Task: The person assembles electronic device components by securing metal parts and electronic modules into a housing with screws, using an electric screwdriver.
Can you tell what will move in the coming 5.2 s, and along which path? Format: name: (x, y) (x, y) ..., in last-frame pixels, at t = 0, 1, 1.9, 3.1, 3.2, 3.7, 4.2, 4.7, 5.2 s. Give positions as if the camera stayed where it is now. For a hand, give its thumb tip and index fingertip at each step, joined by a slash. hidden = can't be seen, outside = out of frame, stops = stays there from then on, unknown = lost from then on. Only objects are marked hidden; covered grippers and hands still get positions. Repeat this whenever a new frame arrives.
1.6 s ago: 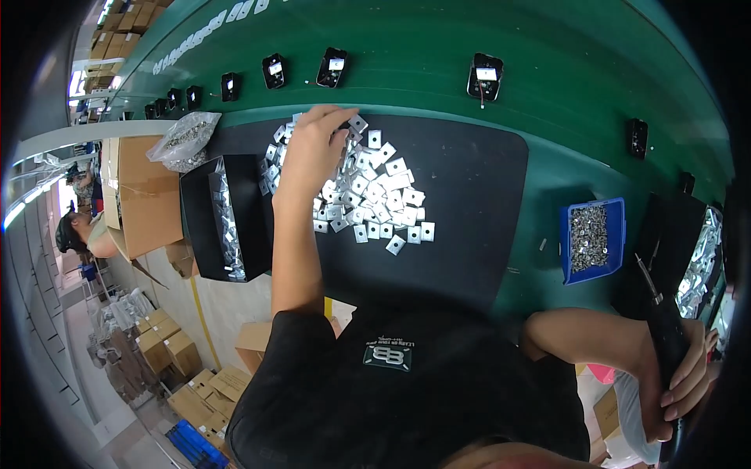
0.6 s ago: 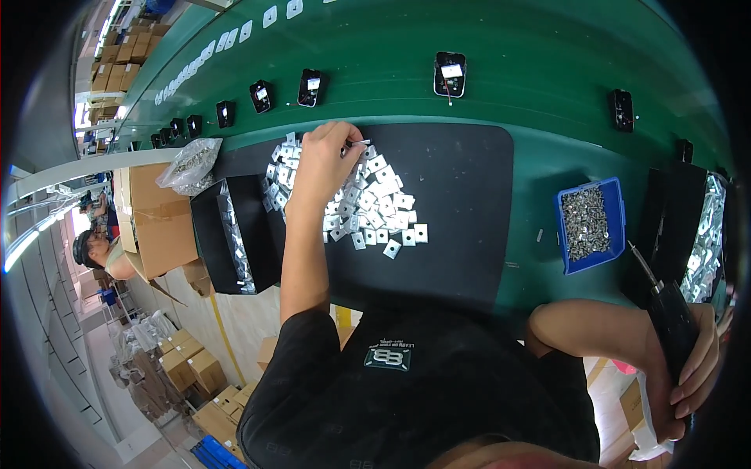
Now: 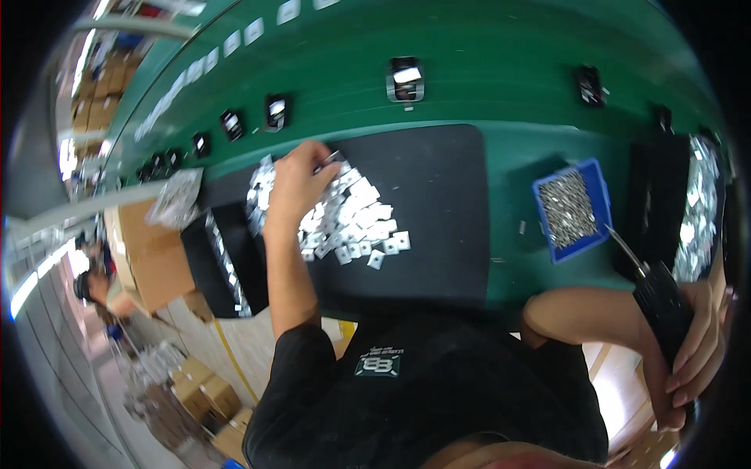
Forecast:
black electric screwdriver: (669, 319) (682, 330) (682, 337) (659, 289) (660, 294) (661, 294) (651, 307) (651, 334) (678, 351)
black plastic housing: (590, 86) (590, 86) (571, 85) (566, 190) (568, 194) (569, 202) (563, 211) (566, 237) (502, 93)
square metal plate with hole: (334, 158) (561, 79) (560, 81) (556, 186) (559, 188) (562, 197) (540, 146) (520, 110) (503, 85)
left hand: (329, 167)/(321, 160) (560, 82)/(556, 72) (547, 110)/(561, 60) (539, 223)/(577, 140) (539, 226)/(578, 147) (538, 236)/(584, 160) (537, 237)/(592, 170) (544, 247)/(591, 195) (501, 117)/(501, 62)

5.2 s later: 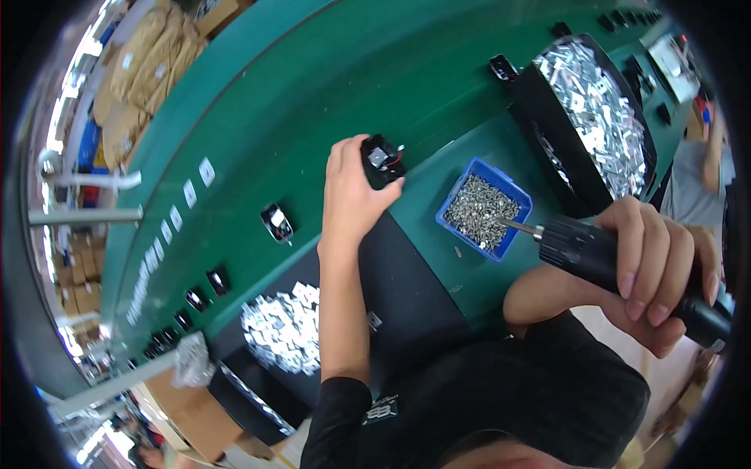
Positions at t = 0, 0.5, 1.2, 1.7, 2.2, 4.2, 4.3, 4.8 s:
black electric screwdriver: (622, 264) (691, 262) (684, 286) (617, 263) (604, 165) (585, 265) (580, 268) (587, 263)
black plastic housing: (381, 161) (359, 166) (338, 171) stops
square metal plate with hole: (377, 156) (359, 161) (337, 167) stops
left hand: (391, 181)/(364, 139) (382, 179)/(363, 134) (501, 216)/(501, 205) (504, 211)/(508, 204) (523, 211)/(521, 202) (440, 215)/(447, 203) (443, 215)/(445, 202) (444, 218)/(453, 205)
right hand: (662, 350)/(702, 298) (665, 317)/(703, 252) (659, 340)/(704, 277) (671, 312)/(704, 246) (667, 171)/(673, 121) (644, 369)/(692, 307) (639, 360)/(678, 308) (648, 360)/(685, 303)

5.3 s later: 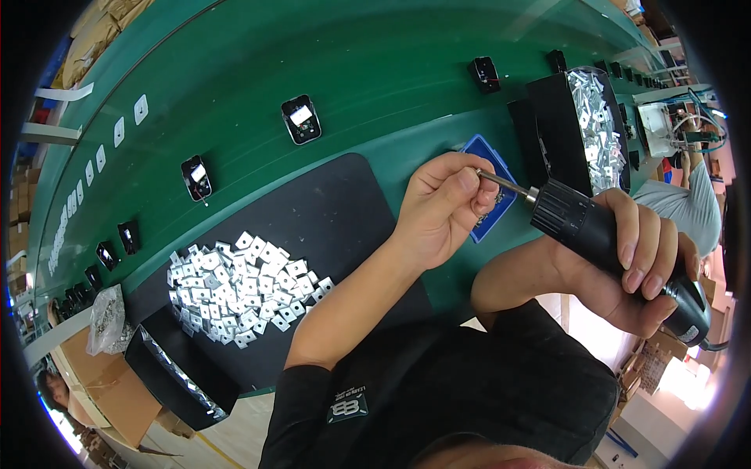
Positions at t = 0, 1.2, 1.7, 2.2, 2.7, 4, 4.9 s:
black electric screwdriver: (610, 243) hidden hidden hidden (642, 257) (656, 246) (619, 241)
black plastic housing: (485, 74) (485, 74) (485, 74) (485, 74) (485, 74) (457, 81) (480, 183)
square metal plate with hole: hidden hidden (241, 268) (258, 233) (445, 93) (446, 80) (465, 173)
small silver screw: (478, 171) hidden hidden hidden (570, 188) hidden (509, 182)
left hand: (458, 174)/(482, 167) (390, 230)/(387, 190) (252, 272)/(233, 273) (255, 243)/(251, 239) (460, 99)/(451, 87) (453, 101)/(443, 55) (467, 215)/(484, 133)

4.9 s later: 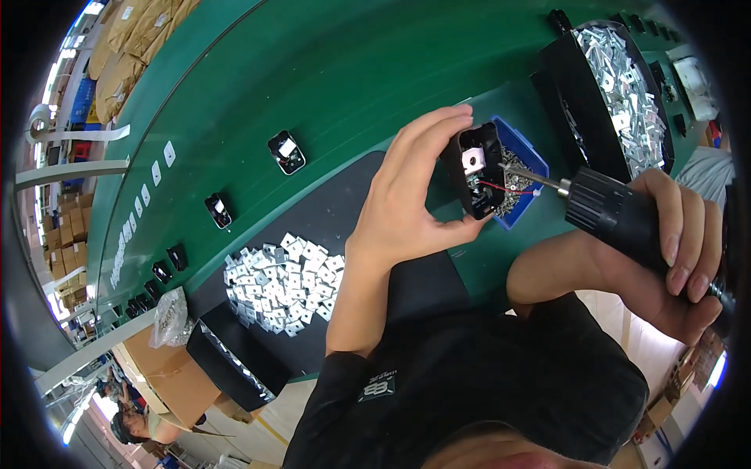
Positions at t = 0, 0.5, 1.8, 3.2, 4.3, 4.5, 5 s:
black electric screwdriver: (643, 229) (627, 221) (659, 232) (695, 286) (637, 303) (635, 286) (632, 277)
black plastic housing: (479, 171) (484, 175) (363, 120) (321, 147) stops
square metal plate with hole: (473, 159) (479, 164) (358, 116) (320, 143) stops
small silver screw: (503, 166) (484, 166) hidden hidden hidden hidden hidden
small silver screw: hidden hidden hidden hidden hidden (510, 171) (471, 184)
left hand: (475, 205)/(468, 117) (479, 210)/(482, 122) (386, 139)/(343, 103) (526, 206)/(525, 199) (521, 196)/(520, 189) (503, 180)/(505, 165) (472, 201)/(462, 172)
right hand: (704, 322)/(700, 292) (683, 317)/(701, 277) unknown

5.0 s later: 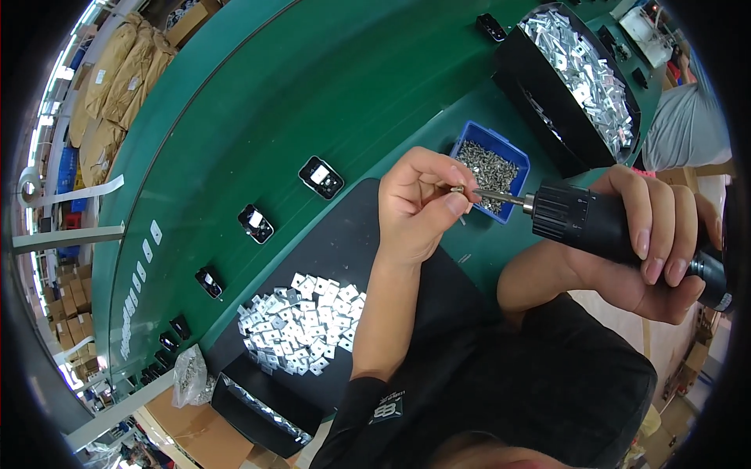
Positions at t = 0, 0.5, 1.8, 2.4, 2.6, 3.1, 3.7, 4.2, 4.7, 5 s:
black electric screwdriver: (622, 229) (624, 234) (620, 226) (614, 223) (618, 205) (629, 175) (627, 176) (620, 185) (629, 191) (620, 184)
small silver screw: (459, 190) (469, 194) (472, 193) (472, 202) (486, 177) (516, 162) (511, 169) (506, 180) (521, 179) (510, 180)
left hand: (463, 205)/(449, 181) (475, 208)/(459, 184) (471, 204)/(460, 184) (474, 204)/(459, 189) (486, 206)/(455, 158) (384, 321)/(369, 290) (375, 280)/(361, 269) (362, 257)/(346, 246) (348, 275)/(327, 259) (294, 287)/(273, 276)
right hand: (686, 302)/(711, 244) (687, 307)/(712, 246) (688, 303)/(712, 236) (695, 289)/(697, 252) (707, 264)/(690, 251) (717, 211)/(696, 210) (709, 208)/(692, 204) (698, 221)/(690, 201) (704, 228)/(700, 199) (701, 223)/(694, 192)

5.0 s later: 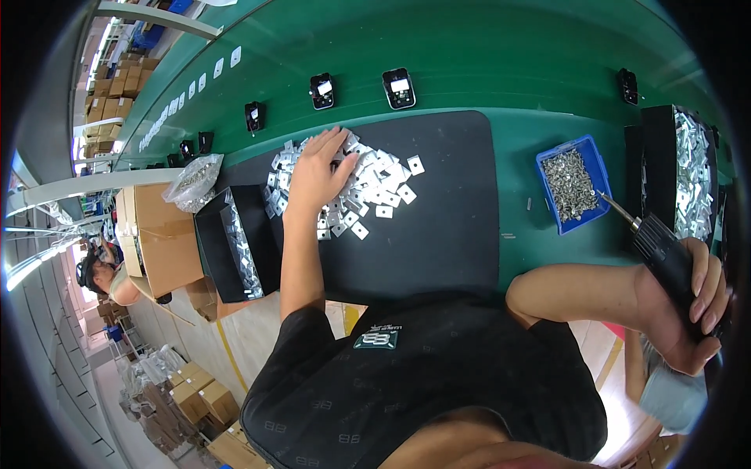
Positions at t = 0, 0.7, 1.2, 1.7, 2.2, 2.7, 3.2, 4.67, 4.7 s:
black electric screwdriver: (672, 270) (674, 274) (675, 273) (674, 273) (693, 286) (718, 308) (721, 281) (662, 265) (663, 266)
black plastic housing: (628, 86) (628, 86) (628, 86) (628, 86) (628, 86) (628, 86) (617, 82) (569, 172) (570, 174)
square metal plate with hole: hidden (347, 141) (340, 136) (363, 126) (560, 86) (614, 75) (599, 75) (556, 166) (558, 168)
small silver screw: (598, 193) (602, 196) (602, 193) (601, 195) (636, 203) hidden hidden (571, 176) (570, 175)
left hand: (352, 155)/(340, 134) (351, 149)/(347, 135) (344, 145)/(339, 138) (361, 133)/(360, 128) (556, 93)/(550, 78) (613, 76)/(609, 71) (599, 75)/(596, 70) (552, 215)/(576, 136) (553, 217)/(577, 138)

